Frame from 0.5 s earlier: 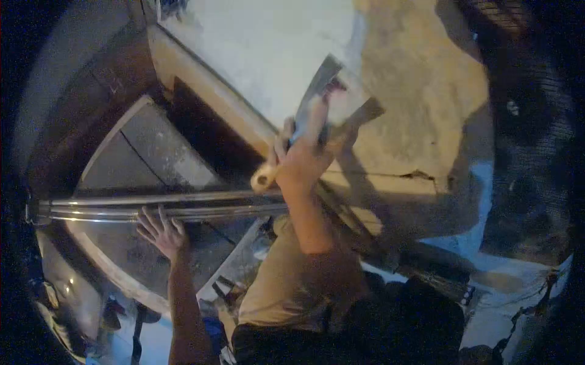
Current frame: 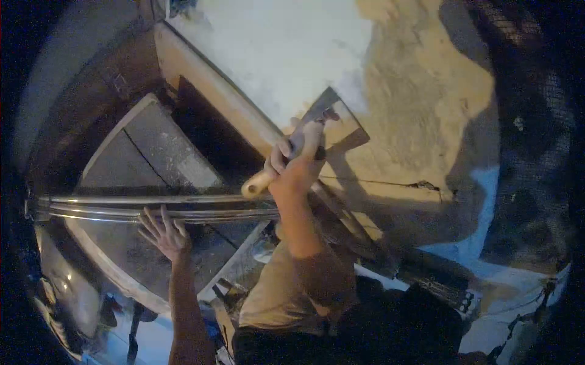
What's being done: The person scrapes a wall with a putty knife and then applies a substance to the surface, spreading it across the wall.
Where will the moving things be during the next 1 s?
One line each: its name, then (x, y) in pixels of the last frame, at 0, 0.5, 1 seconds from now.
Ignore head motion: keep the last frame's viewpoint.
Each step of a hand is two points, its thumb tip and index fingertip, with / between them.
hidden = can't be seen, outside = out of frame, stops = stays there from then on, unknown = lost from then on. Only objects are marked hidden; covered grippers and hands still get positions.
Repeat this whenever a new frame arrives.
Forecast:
wide putty knife with wooden handle: (309, 141) (274, 243) (264, 227)
right hand: (318, 122)/(290, 120) (273, 242)/(269, 240) (258, 244)/(258, 232)

